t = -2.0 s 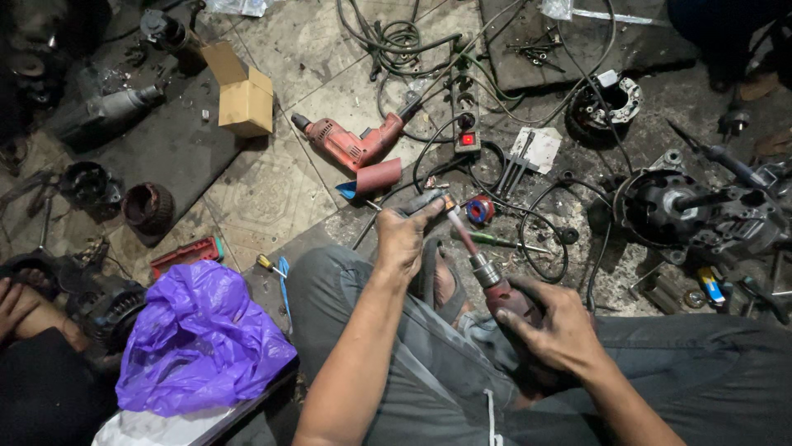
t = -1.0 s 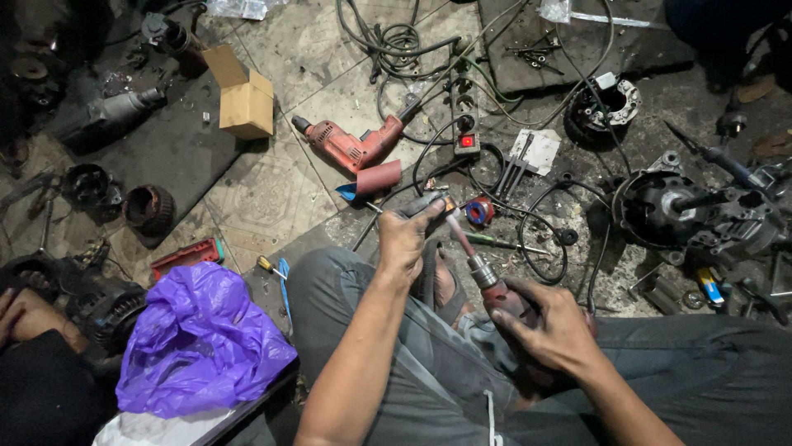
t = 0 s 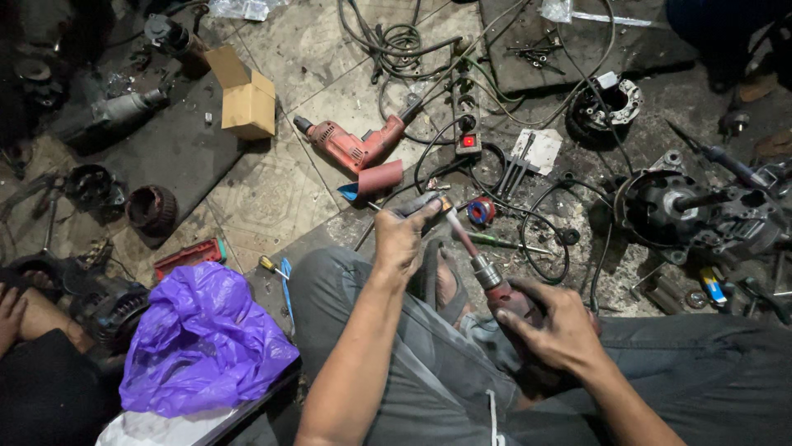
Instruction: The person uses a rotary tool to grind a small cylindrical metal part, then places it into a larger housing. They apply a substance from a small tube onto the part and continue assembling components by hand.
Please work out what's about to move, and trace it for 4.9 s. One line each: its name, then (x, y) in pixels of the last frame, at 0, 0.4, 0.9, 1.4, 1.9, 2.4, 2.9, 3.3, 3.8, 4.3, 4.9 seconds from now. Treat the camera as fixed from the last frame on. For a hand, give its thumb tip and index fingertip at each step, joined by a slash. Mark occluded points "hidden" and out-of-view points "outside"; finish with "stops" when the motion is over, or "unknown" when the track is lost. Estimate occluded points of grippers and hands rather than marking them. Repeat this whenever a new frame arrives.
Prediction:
red rotary tool with sanding bit: (510, 310) (510, 310) (509, 311) (507, 309) (512, 315) (578, 298) (593, 281) (584, 284) (573, 297) (543, 316) (530, 320)
small cylindrical part with copper rings: (438, 207) (439, 206) (441, 207) (440, 208) (421, 201) (437, 213) (485, 247) (464, 205) (444, 193) (422, 189) (440, 199)
left hand: (438, 204)/(436, 197) (439, 205)/(438, 198) (440, 204)/(439, 197) (440, 206)/(438, 198) (421, 198)/(422, 195) (423, 202)/(435, 199) (459, 230)/(479, 231) (449, 200)/(456, 196) (429, 202)/(437, 182) (411, 186)/(419, 179) (426, 191)/(438, 191)
right hand: (501, 317)/(514, 281) (502, 317)/(513, 280) (501, 319)/(510, 280) (500, 316)/(508, 279) (505, 324)/(514, 283) (582, 296)/(590, 264) (602, 281)/(605, 255) (591, 281)/(596, 255) (574, 296)/(582, 265) (543, 328)/(542, 287) (525, 329)/(525, 286)

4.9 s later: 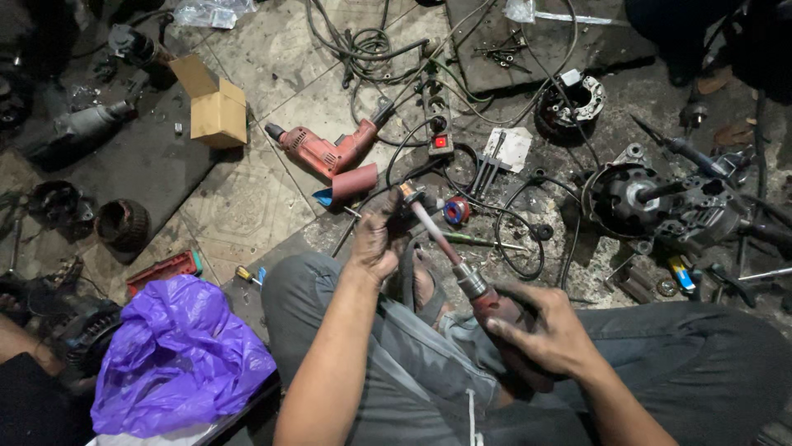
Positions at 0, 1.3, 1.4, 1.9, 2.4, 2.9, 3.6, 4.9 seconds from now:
small cylindrical part with copper rings: (408, 201) (411, 218) (411, 216) (413, 218) stops
left hand: (393, 194)/(406, 193) (410, 203)/(411, 206) (407, 203)/(409, 202) (412, 206)/(414, 208) (412, 203)/(413, 206) (413, 206)/(415, 210) stops
right hand: (495, 327)/(495, 283) (478, 315)/(484, 278) (477, 316)/(484, 278) (480, 317)/(490, 277) (482, 319)/(485, 278) (477, 319)/(485, 281) stops

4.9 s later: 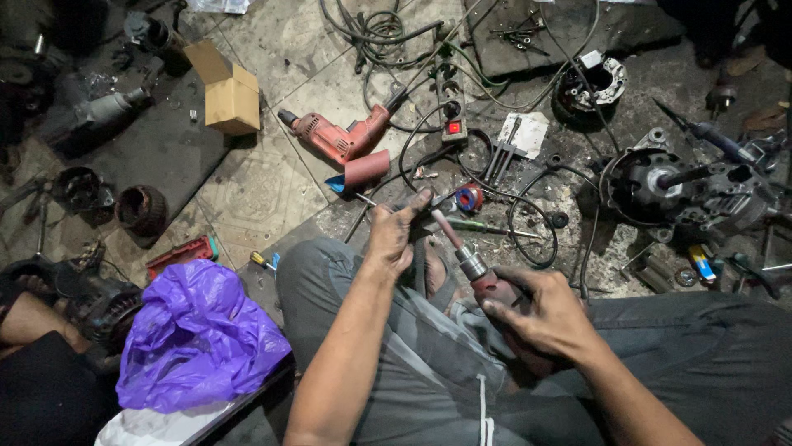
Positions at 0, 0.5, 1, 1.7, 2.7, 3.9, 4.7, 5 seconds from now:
red rotary tool with sanding bit: (499, 300) (498, 300) (499, 300) (526, 306) (520, 308) (508, 304) stops
small cylindrical part with copper rings: (423, 209) (421, 210) (419, 208) (362, 210) (405, 183) (427, 201) (432, 205) (432, 205)
left hand: (425, 194)/(427, 201) (422, 196)/(421, 199) (419, 195)/(418, 191) (382, 220)/(361, 190) (391, 184)/(398, 167) (416, 201)/(425, 191) (421, 204)/(427, 198) (421, 208)/(429, 201)
right hand: (489, 309)/(497, 268) (485, 305)/(494, 265) (489, 308)/(494, 266) (518, 313)/(524, 270) (512, 318)/(515, 277) (497, 310)/(505, 274) (490, 309)/(491, 277) (488, 306)/(490, 273)

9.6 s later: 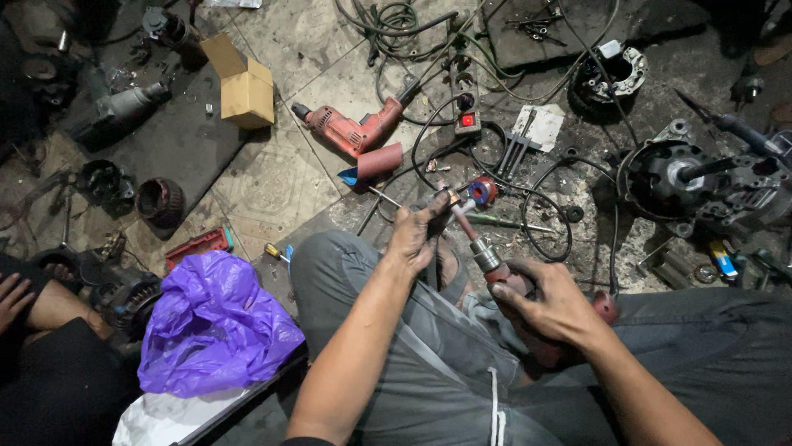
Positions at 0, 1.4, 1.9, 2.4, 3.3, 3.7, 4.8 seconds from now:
right hand: (496, 291)/(500, 266) (491, 291)/(496, 266) (495, 291)/(500, 268) (492, 294)/(499, 282) (496, 292)/(502, 266) stops

